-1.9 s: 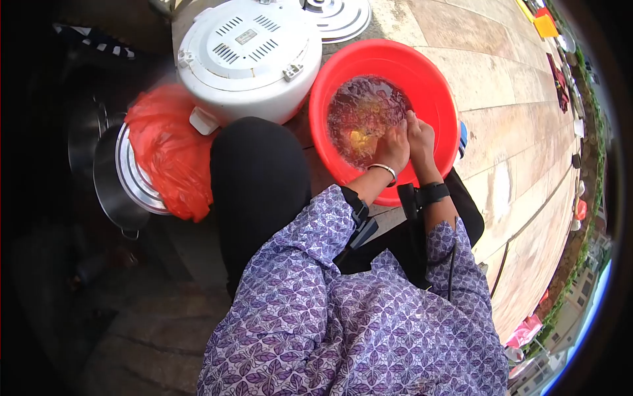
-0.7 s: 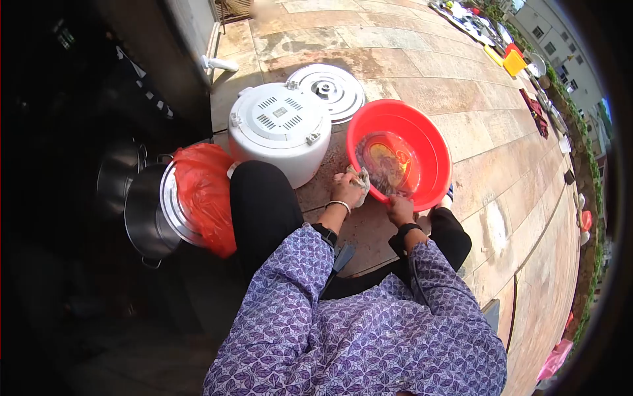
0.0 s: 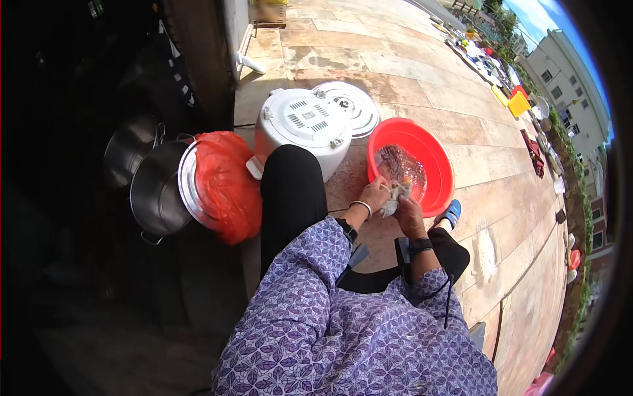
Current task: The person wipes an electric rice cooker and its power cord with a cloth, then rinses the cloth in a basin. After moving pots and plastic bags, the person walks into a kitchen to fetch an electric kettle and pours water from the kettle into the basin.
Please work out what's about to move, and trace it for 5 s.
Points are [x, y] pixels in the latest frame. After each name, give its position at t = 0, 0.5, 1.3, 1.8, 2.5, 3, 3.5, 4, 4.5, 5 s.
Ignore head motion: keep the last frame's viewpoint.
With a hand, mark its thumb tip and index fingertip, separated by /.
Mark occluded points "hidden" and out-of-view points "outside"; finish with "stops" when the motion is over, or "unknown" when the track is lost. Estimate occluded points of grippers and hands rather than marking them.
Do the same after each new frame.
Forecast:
stained grey cloth: [394, 197] [435, 189] [423, 145] [277, 103] [286, 86] [273, 118] [346, 120] [338, 134] [342, 126] [330, 101]
left hand: [390, 193]/[386, 185] [411, 186]/[409, 186] [322, 90]/[318, 91] [271, 118]/[261, 106] [270, 118]/[265, 106] [262, 108]/[268, 107] [272, 112]/[271, 109] stops
right hand: [403, 193]/[396, 188] [456, 182]/[452, 171] [437, 124]/[434, 123] [289, 109]/[287, 102] [292, 90]/[291, 92] [280, 125]/[272, 119] [352, 126]/[349, 125] [345, 134]/[342, 133] [347, 127]/[345, 127] [336, 106]/[334, 107]

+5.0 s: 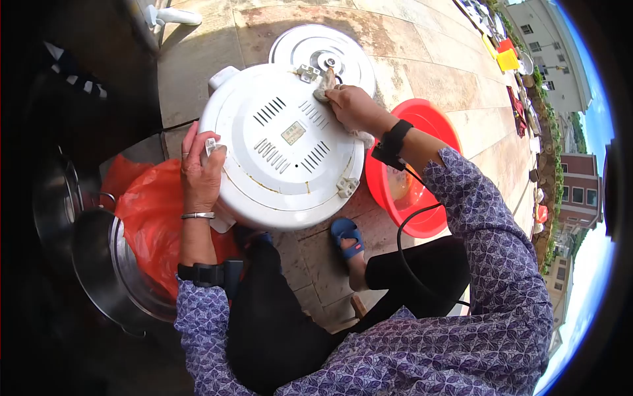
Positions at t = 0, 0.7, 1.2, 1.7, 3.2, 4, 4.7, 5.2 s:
white electric rice cooker: [282, 145] [282, 148] [277, 144] [279, 145] [282, 147] [280, 150] [271, 157] [271, 157]
stained grey cloth: [325, 89] [275, 190] [249, 184] [255, 174] [300, 118] [266, 111] [247, 102] [230, 76]
right hand: [336, 100]/[331, 100] [292, 203]/[276, 201] [258, 205]/[250, 200] [276, 198]/[265, 194] [296, 73]/[293, 72] [250, 91]/[245, 90] [222, 69]/[222, 69] [225, 66]/[232, 70]

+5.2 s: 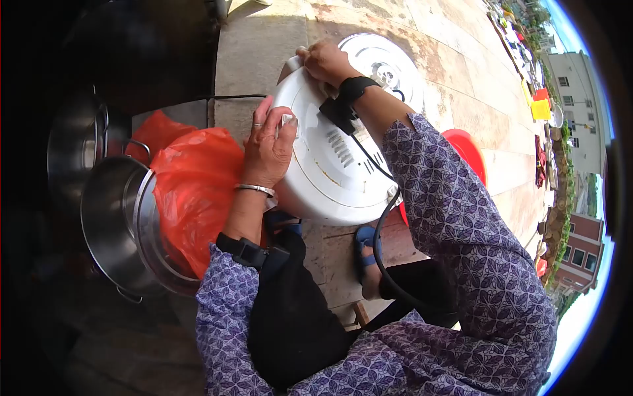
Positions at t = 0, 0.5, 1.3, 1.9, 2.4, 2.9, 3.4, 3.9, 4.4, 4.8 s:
white electric rice cooker: [334, 148] [340, 148] [348, 144] [353, 143] [350, 147] [348, 149] [343, 149] [345, 145] [337, 141] [345, 152]
stained grey cloth: [307, 61] [301, 60] [334, 73] [394, 105] [404, 164] [365, 231] [354, 180] [380, 140] [398, 135] [420, 143]
left hand: [291, 119]/[287, 111] [295, 120]/[290, 112] [287, 117]/[287, 110] [290, 116]/[289, 111] [289, 114]/[288, 108] [286, 116]/[285, 109] [288, 117]/[285, 109] [283, 115]/[283, 107] [248, 142]/[252, 151] [273, 173]/[284, 172]
right hand: [306, 50]/[309, 56] [296, 68]/[308, 72] [331, 86]/[333, 68] [390, 104]/[394, 92] [406, 188]/[406, 165] [372, 231]/[373, 238] [358, 184]/[362, 160] [403, 125]/[400, 112] [413, 132]/[406, 123] [424, 139]/[420, 128]

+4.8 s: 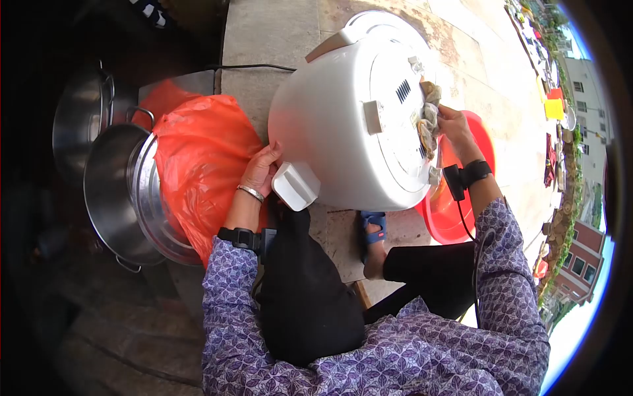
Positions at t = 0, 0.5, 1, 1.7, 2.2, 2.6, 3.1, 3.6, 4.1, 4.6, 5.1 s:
white electric rice cooker: [351, 121] [372, 150] [396, 171] [418, 186] [424, 202] [426, 235] [443, 250] [447, 196] [438, 184] [451, 218] [453, 238]
stained grey cloth: [428, 119] [440, 136] [467, 155] [469, 169] [480, 158] [494, 191] [463, 220] [446, 209] [438, 210] [454, 213] [449, 223]
black power cord: [255, 66] [255, 66] [255, 66] [255, 66] [255, 66] [255, 66] [255, 66] [296, 73] [335, 36] [298, 88] [238, 144]
left hand: [276, 138]/[287, 138] [301, 169]/[308, 168] [333, 182]/[327, 182] [379, 209]/[349, 208] [410, 244]/[395, 243] [418, 275]/[403, 274] [479, 218]/[452, 219] [375, 102]/[356, 108] [389, 65]/[388, 74] [380, 100]/[376, 108] [308, 148]/[318, 150]
right hand: [433, 115]/[429, 104] [445, 140]/[437, 125] [477, 153]/[468, 142] [472, 169]/[465, 164] [481, 163]/[479, 155] [492, 202]/[500, 185] [454, 239]/[463, 228] [448, 242]/[457, 223] [446, 242]/[451, 224] [448, 241]/[462, 226] [451, 235]/[458, 216]

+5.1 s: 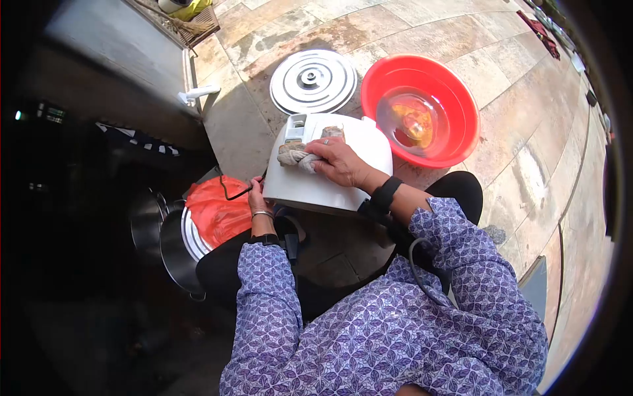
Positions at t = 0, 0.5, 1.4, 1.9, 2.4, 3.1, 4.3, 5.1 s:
white electric rice cooker: [328, 163] [320, 163] [302, 140] [300, 144] [325, 163] [330, 160] [343, 121] [337, 116]
stained grey cloth: [300, 155] [293, 122] [313, 132] [319, 132] [327, 132] [335, 174] [331, 109] [365, 118]
black power cord: [235, 196] [243, 191] [234, 180] [215, 164] [203, 159] [253, 122] [303, 110] [300, 190]
left hand: [250, 175]/[261, 173] [255, 183]/[267, 185] [185, 171]/[194, 171] [148, 141]/[155, 138] [192, 127]/[209, 122] [266, 129]/[267, 129] [321, 123]/[319, 119] [297, 115]/[298, 111]
right hand: [317, 162]/[307, 147] [312, 124]/[307, 115] [334, 140]/[329, 127] [332, 140]/[334, 129] [344, 139]/[341, 127] [334, 154]/[328, 153] [346, 123]/[339, 106] [359, 139]/[361, 119]

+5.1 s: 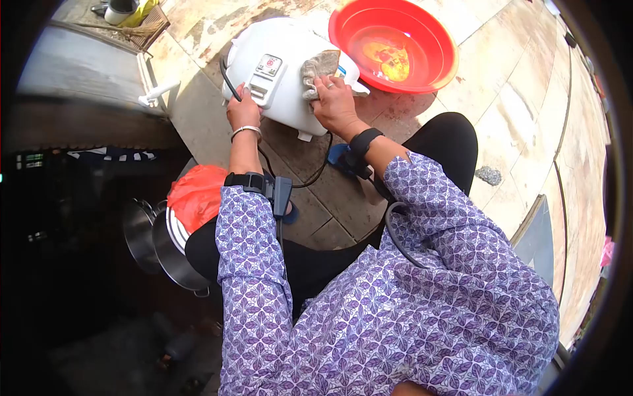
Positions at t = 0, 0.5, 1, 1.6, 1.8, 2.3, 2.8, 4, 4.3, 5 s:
white electric rice cooker: [289, 77] [282, 69] [271, 69] [258, 77] [255, 76] [252, 69] [244, 72] [256, 75] stops
stained grey cloth: [319, 72] [352, 99] [326, 135] [310, 123] [309, 124] [315, 102] [357, 132] [454, 203] [452, 188] [408, 183]
black power cord: [265, 163] [280, 175] [277, 166] [272, 167] [272, 159] [289, 136] [330, 188] [361, 86] [384, 50] [305, 99]
left hand: [246, 86]/[248, 82] [225, 76]/[227, 75] [215, 87]/[220, 86] [205, 109]/[213, 109] [202, 110]/[215, 110] [259, 93]/[231, 69] [258, 94]/[235, 64] [245, 1]/[252, 4] [311, 38]/outside [194, 18]/[194, 27]
right hand: [318, 96]/[316, 75] [339, 103]/[342, 97] [326, 119]/[320, 118] [317, 100]/[314, 96] [320, 99]/[317, 93] [330, 75]/[329, 74] [364, 104]/[364, 86] [466, 190]/[462, 124] [461, 176]/[452, 107] [412, 184]/[407, 120]

